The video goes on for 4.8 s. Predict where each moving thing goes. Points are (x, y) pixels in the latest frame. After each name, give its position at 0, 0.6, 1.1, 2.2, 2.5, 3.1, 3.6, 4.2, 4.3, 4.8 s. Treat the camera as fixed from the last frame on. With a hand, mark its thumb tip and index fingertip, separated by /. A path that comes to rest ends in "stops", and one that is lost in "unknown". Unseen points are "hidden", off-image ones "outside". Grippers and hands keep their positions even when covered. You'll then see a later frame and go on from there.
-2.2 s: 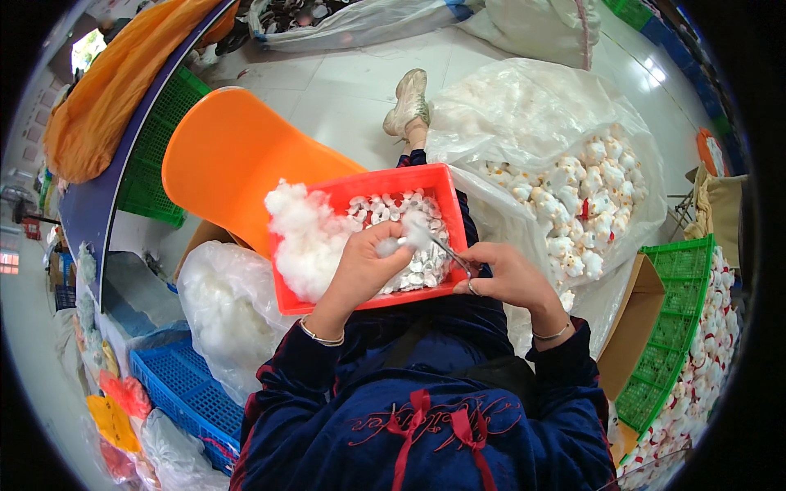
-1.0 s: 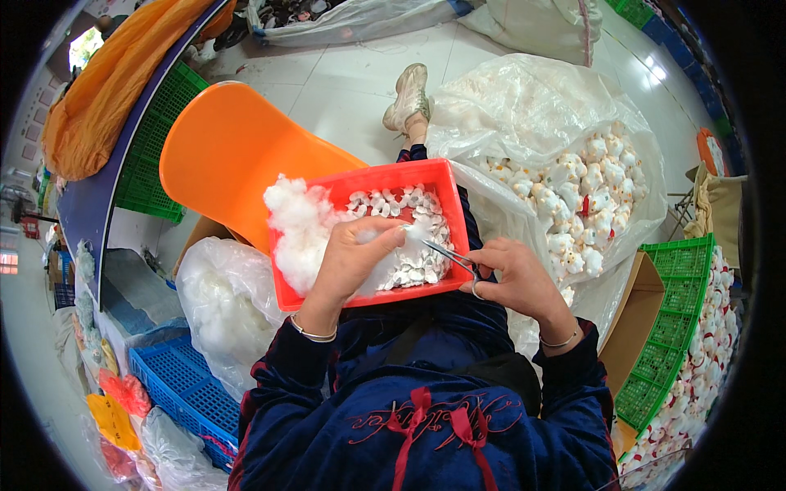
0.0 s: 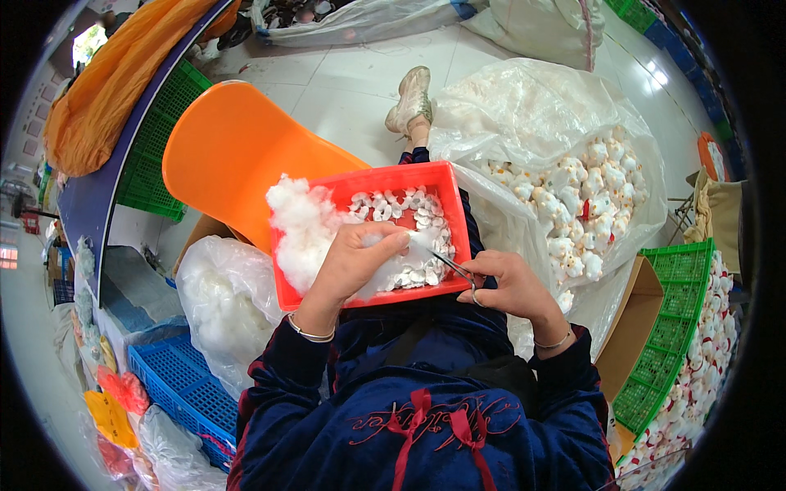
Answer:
metal forceps: (453, 265) (449, 263) (459, 272) (452, 261) (439, 263) (450, 257) (447, 258) (455, 252) (447, 250) (445, 246)
tuft of white stuffing: (382, 273) (390, 255) (383, 283) (381, 281) (382, 283) (385, 282) (383, 283) (386, 280) stops
small white fabric piece: (407, 238) (408, 245) (418, 252) (402, 240) (408, 249) (414, 241) (404, 238) stops
right hand: (463, 300)/(460, 269) (467, 302)/(465, 273) (475, 304)/(470, 277) (475, 290)/(471, 264) (469, 290)/(470, 270) (479, 288)/(474, 262) (464, 295)/(470, 245) (479, 279)/(473, 245) (477, 276)/(473, 238) (471, 276)/(470, 244)

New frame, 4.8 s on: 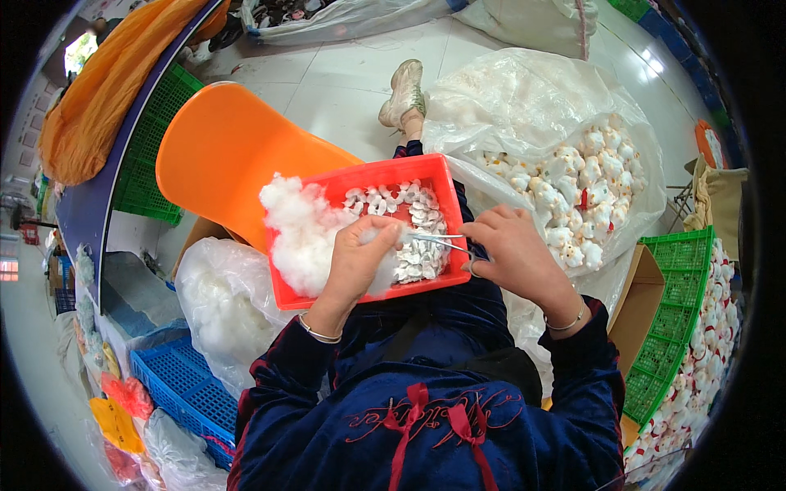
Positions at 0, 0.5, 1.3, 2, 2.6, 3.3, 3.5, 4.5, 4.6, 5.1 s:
tuft of white stuffing: (383, 273) (377, 271) (382, 275) (386, 276) (381, 269) (378, 274) (370, 275) stops
small white fabric piece: (402, 232) (387, 223) (397, 229) (399, 227) (403, 229) (400, 234) (399, 232) (404, 240) (404, 240) (396, 232)
left hand: (396, 229)/(401, 229) (379, 218)/(386, 219) (390, 224)/(396, 224) (390, 222)/(396, 222) (396, 224)/(401, 225) (395, 234)/(405, 220) (389, 229)/(396, 219) (398, 241)/(404, 238) (398, 241)/(402, 239) (391, 231)/(396, 225)

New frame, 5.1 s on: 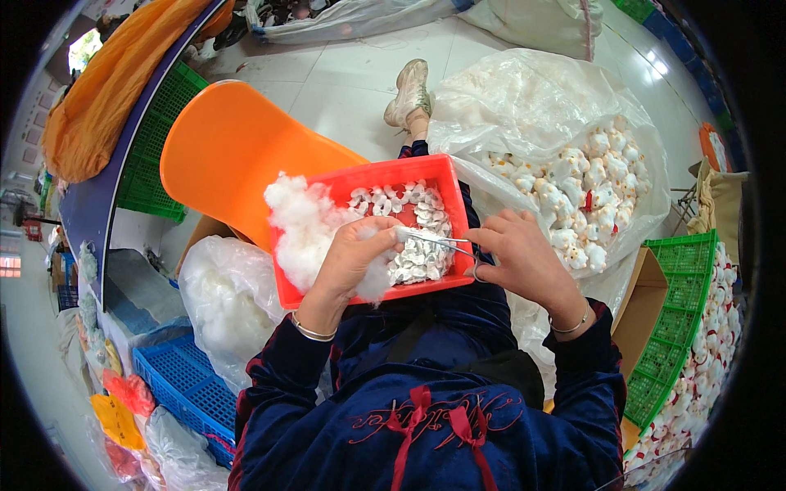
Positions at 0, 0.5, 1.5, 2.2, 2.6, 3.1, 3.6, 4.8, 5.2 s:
metal forceps: (442, 242) (423, 257) (420, 247) (434, 236) (445, 241) (441, 234) (444, 251) (433, 243) (436, 237)
tuft of white stuffing: (375, 277) (382, 242) (377, 228) (379, 261) (377, 266) (376, 271) (382, 273) (386, 235) (377, 264)
small white fabric piece: (402, 232) (402, 214) (399, 202) (405, 218) (404, 225) (403, 225) (409, 227) (401, 208) (403, 211)
left hand: (397, 232)/(402, 225) (397, 222)/(398, 207) (394, 213)/(392, 200) (399, 218)/(405, 211) (397, 222)/(398, 221) (396, 224)/(397, 223) (407, 233)/(414, 224) (409, 223)/(413, 216) (399, 216)/(401, 207)
right hand: (477, 274)/(471, 239) (420, 298)/(435, 297) (419, 290)/(427, 283) (456, 272)/(461, 248) (480, 274)/(478, 238) (476, 270)/(473, 239) (462, 290)/(464, 267) (441, 286)/(447, 267) (458, 279)/(461, 259)

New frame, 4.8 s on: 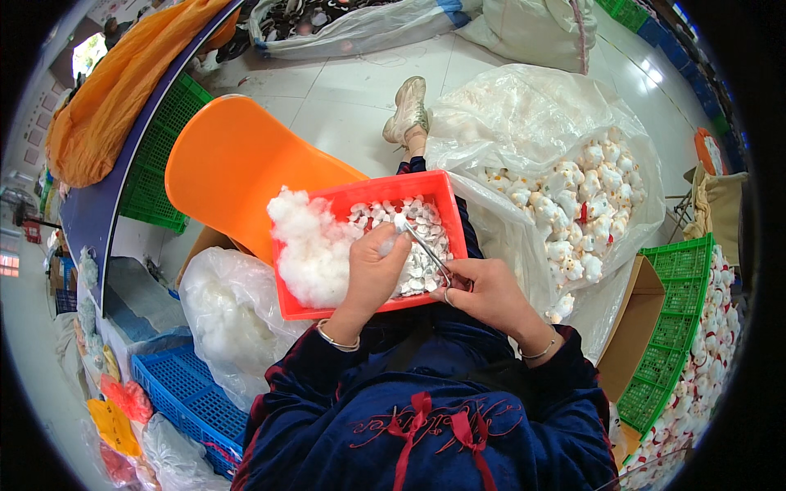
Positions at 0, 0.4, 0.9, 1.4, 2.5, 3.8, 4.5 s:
metal forceps: (431, 255) (434, 250) (439, 250) (453, 241) (447, 245) (441, 255) (441, 260)
tuft of white stuffing: (386, 248) (377, 275) (376, 278) (347, 282) (368, 289) (385, 283) (385, 283)
small white fabric piece: (400, 222) (403, 224) (402, 232) (421, 227) hidden hidden hidden
left hand: (408, 236)/(412, 230) (398, 230)/(400, 221) (397, 232)/(400, 227) (360, 226)/(362, 220) (391, 254)/(398, 239) (392, 238)/(398, 238) (395, 238)/(403, 238)
right hand: (439, 297)/(445, 279) (456, 290)/(459, 271) (464, 284)/(464, 257) (478, 275)/(477, 244) (476, 278)/(473, 258) (474, 287)/(467, 261) (465, 289)/(462, 265)

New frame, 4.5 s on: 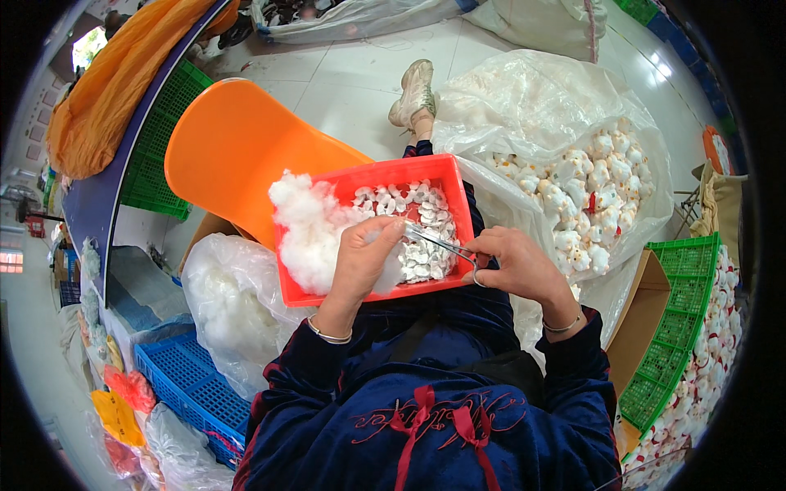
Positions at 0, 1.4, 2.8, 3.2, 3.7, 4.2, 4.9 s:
metal forceps: (447, 247) (479, 260) (447, 256) (457, 267) (476, 262) (482, 267) (476, 256)
tuft of white stuffing: (389, 270) (329, 257) (401, 277) (385, 282) (401, 255) (368, 270) (396, 271)
small white fabric piece: (409, 228) (449, 242) hidden hidden hidden hidden hidden
small white fabric piece: hidden hidden hidden hidden hidden (440, 252) (421, 231)
left hand: (400, 223)/(408, 224) (328, 205)/(328, 211) (403, 226)/(433, 226) (415, 245)/(416, 245) (424, 261)/(438, 216) (398, 244)/(402, 239) (421, 233)/(420, 234)
right hand: (472, 278)/(469, 253) (493, 301)/(494, 286) (469, 302)/(472, 272) (482, 303)/(487, 279) (503, 304)/(507, 280) (506, 308)/(511, 288) (499, 289)/(502, 264)

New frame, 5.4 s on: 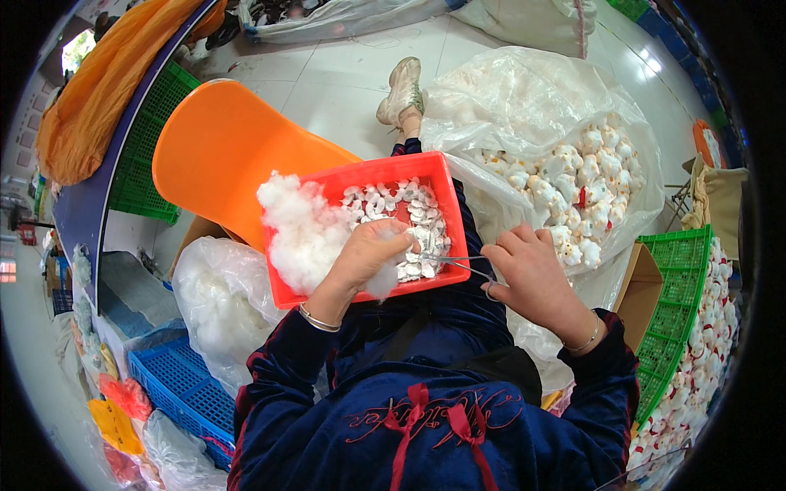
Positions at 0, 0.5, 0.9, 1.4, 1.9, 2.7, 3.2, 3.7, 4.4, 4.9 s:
metal forceps: (454, 261) (445, 253) (446, 251) (446, 254) (447, 257) (445, 259) (443, 261) (442, 261) (436, 251) (440, 252)
small white fabric piece: (414, 243) (408, 227) (408, 225) (409, 229) (408, 229) (410, 231) (405, 233) (408, 233) (401, 223) (402, 224)
left hand: (412, 236)/(415, 239) (402, 224)/(406, 225) (405, 226)/(409, 224) (402, 225)/(409, 229) (404, 227)/(409, 228) (404, 229)/(409, 231) (402, 234)/(410, 230) (408, 241)/(411, 237) (402, 232)/(403, 234) (400, 233)/(402, 233)
right hand: (491, 287)/(487, 255) (465, 293)/(468, 270) (467, 290)/(472, 273) (470, 292)/(474, 273) (465, 296)/(471, 276) (462, 302)/(473, 288) (457, 301)/(462, 281) (451, 304)/(453, 284) (450, 290)/(458, 266) (454, 294)/(459, 270)

